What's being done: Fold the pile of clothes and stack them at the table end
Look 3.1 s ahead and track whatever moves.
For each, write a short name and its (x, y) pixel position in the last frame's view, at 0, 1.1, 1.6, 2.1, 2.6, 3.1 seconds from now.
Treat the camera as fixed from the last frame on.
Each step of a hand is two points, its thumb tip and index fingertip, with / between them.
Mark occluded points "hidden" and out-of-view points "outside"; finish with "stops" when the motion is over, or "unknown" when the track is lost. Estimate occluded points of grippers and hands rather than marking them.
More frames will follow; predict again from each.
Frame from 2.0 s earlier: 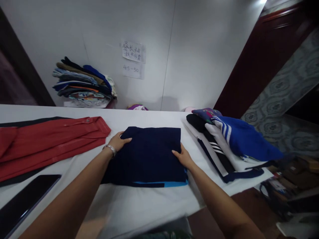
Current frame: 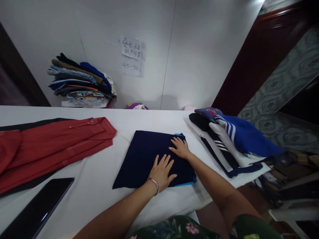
navy garment with light blue trim: (155, 159) (158, 159) (144, 150) (142, 151) (143, 152) (144, 153)
left hand: (177, 175)/(174, 161) (140, 145)/(134, 147) (124, 142)/(120, 143) (124, 144)/(120, 145) stops
right hand: (169, 147)/(171, 140) (179, 150)/(185, 141) (165, 139)/(168, 130) (161, 149)/(163, 138) (154, 146)/(159, 136) (155, 134)/(159, 130)

